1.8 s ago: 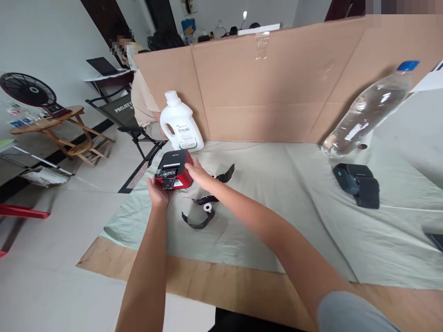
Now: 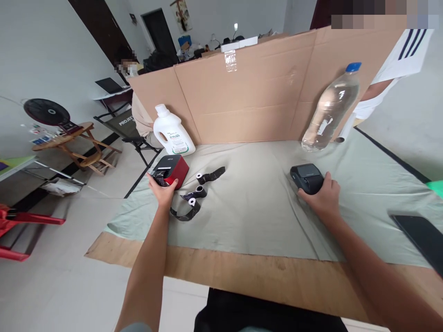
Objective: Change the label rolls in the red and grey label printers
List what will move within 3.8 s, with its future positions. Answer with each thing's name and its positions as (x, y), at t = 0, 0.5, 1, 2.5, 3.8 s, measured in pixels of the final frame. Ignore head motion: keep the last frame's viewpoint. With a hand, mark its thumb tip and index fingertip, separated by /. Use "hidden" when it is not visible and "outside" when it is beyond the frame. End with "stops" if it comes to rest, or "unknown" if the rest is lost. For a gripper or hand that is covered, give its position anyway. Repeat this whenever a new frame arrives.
dark grey label printer: (307, 178) (307, 179) (305, 184) (276, 200) (275, 196)
left hand: (178, 179)/(152, 174) (179, 181)/(152, 172) (162, 180)/(124, 175) (255, 207)/(264, 191) (262, 187)/(260, 170)
right hand: (300, 189)/(326, 172) (301, 188)/(326, 172) (297, 191)/(328, 177) (292, 199)/(294, 182) (291, 197)/(295, 181)

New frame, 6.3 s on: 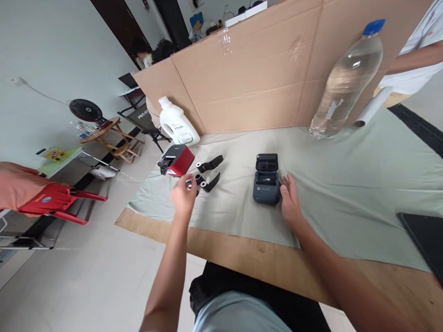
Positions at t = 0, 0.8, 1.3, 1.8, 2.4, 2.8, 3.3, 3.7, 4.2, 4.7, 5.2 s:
dark grey label printer: (267, 182) (267, 182) (267, 182) (267, 182) (267, 182) (267, 182) (267, 182) (264, 186) (264, 188) (288, 165) (338, 169)
black label roll with white core: (201, 168) (226, 172) (264, 176) (267, 177) (265, 181) (266, 181) (266, 181) hidden hidden hidden hidden
left hand: (194, 179)/(192, 173) (226, 176)/(224, 168) (264, 177)/(263, 171) (266, 177)/(265, 171) (268, 188)/(271, 180) (259, 195)/(268, 192) (262, 204)/(270, 202) (263, 206)/(271, 207) (263, 205)/(270, 206) (269, 216)/(273, 211) (271, 219)/(278, 208)
right hand: (283, 184)/(287, 172) (274, 196)/(278, 177) (263, 200)/(265, 205) (267, 199)/(265, 202) (271, 192)/(269, 199) (281, 189)/(278, 196) (276, 159)/(277, 157) (267, 178)/(271, 175) (262, 183)/(272, 173) (282, 171)/(294, 155) (327, 171)/(349, 156)

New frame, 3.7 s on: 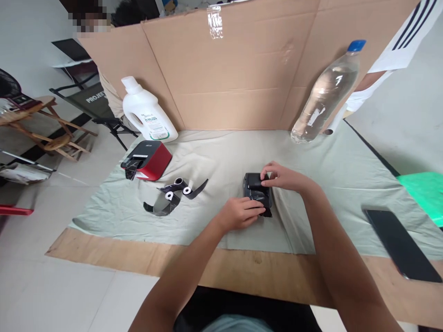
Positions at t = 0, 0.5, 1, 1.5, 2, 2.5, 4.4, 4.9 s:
red and black label printer: (148, 160) (148, 160) (148, 160) (148, 160) (148, 160) (148, 160) (214, 140) (247, 162)
dark grey label printer: (256, 191) (255, 192) (278, 168) (318, 171) (319, 174) (317, 168) (320, 170) (320, 170)
left hand: (257, 213)/(264, 213) (257, 212)/(263, 212) (262, 222)/(265, 216) (263, 225)/(269, 212) (260, 219)/(265, 209) (251, 213)/(256, 211) (192, 146)/(199, 142) (229, 169)/(230, 159)
right hand: (261, 182)/(263, 179) (252, 187)/(260, 175) (273, 175)/(283, 158) (310, 174)/(326, 160) (310, 174)/(326, 162) (307, 167)/(323, 153) (198, 168)/(211, 133) unknown

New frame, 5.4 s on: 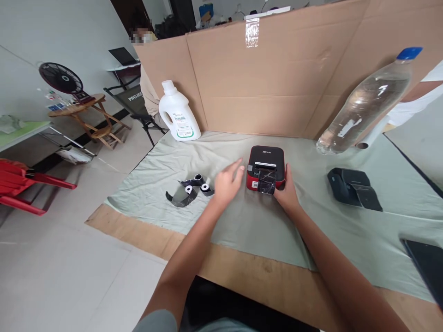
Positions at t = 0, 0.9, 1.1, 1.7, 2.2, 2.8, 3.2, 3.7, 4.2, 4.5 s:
red and black label printer: (266, 169) (266, 169) (265, 170) (266, 170) (266, 170) (267, 170) (268, 167) (263, 166) (253, 165) (250, 166)
black marbled label roll: hidden hidden hidden hidden hidden hidden hidden (267, 171) (264, 161) (261, 161)
left hand: (239, 167)/(241, 160) (204, 173)/(206, 159) (197, 193)/(211, 184) (198, 184)/(206, 178) (188, 191)/(188, 184) (232, 178)/(234, 173) (250, 169)/(248, 163) (250, 165)/(247, 165) (246, 162)/(248, 164) (246, 162)/(248, 163)
right hand: (263, 184)/(285, 161) (264, 184)/(279, 162) (264, 185)/(279, 162) (264, 185)/(279, 162) (264, 185)/(279, 162) (264, 185)/(279, 163) (265, 184)/(279, 163) (285, 163)/(278, 157) (267, 166)/(266, 166) (267, 159)/(260, 159)

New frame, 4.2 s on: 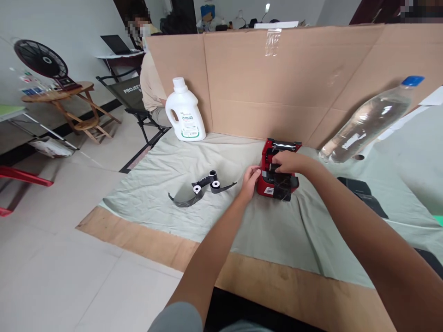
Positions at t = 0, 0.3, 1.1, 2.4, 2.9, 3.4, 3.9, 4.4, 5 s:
black marbled label roll: (278, 168) (276, 167) (276, 169) (284, 164) (299, 169) (300, 163) (300, 163) (298, 168) (304, 162)
left hand: (261, 168)/(261, 169) (259, 167)/(261, 169) (260, 167)/(261, 169) (261, 168)/(261, 169) (254, 159)/(257, 164) (226, 139)/(241, 146) (282, 173)/(275, 174) (287, 172)/(277, 183) (290, 171)/(275, 182)
right hand: (279, 173)/(278, 173) (280, 166)/(272, 165) (276, 174)/(273, 169) (278, 169)/(279, 164) (308, 160)/(292, 158) (294, 167)/(285, 156) (317, 148)/(285, 152) (298, 153)/(280, 161) (297, 153)/(287, 158)

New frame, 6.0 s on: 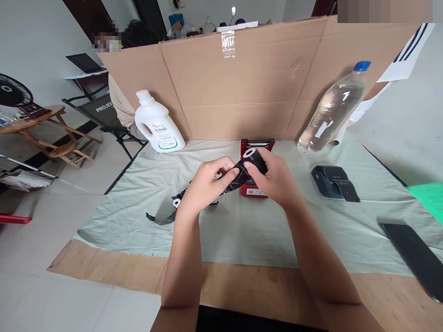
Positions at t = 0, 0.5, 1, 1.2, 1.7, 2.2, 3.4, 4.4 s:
black label roll with white core: (196, 196) (196, 196) (196, 196) (196, 196) (196, 196) (206, 188) (254, 168) (257, 170)
black marbled label roll: (253, 162) (243, 165) (198, 210) (174, 224) (188, 214) stops
left hand: (239, 168)/(229, 179) (230, 169)/(228, 170) (199, 211)/(194, 199) (183, 217)/(178, 207) (195, 210)/(186, 206) (208, 192)/(206, 187) (255, 185)/(251, 181) (258, 197)/(258, 200)
right hand: (246, 162)/(250, 166) (236, 169)/(235, 164) (193, 225)/(187, 192) (199, 204)/(207, 163) (232, 162)/(238, 146) (240, 163)/(239, 165) (257, 164)/(253, 164) (268, 147)/(272, 136)

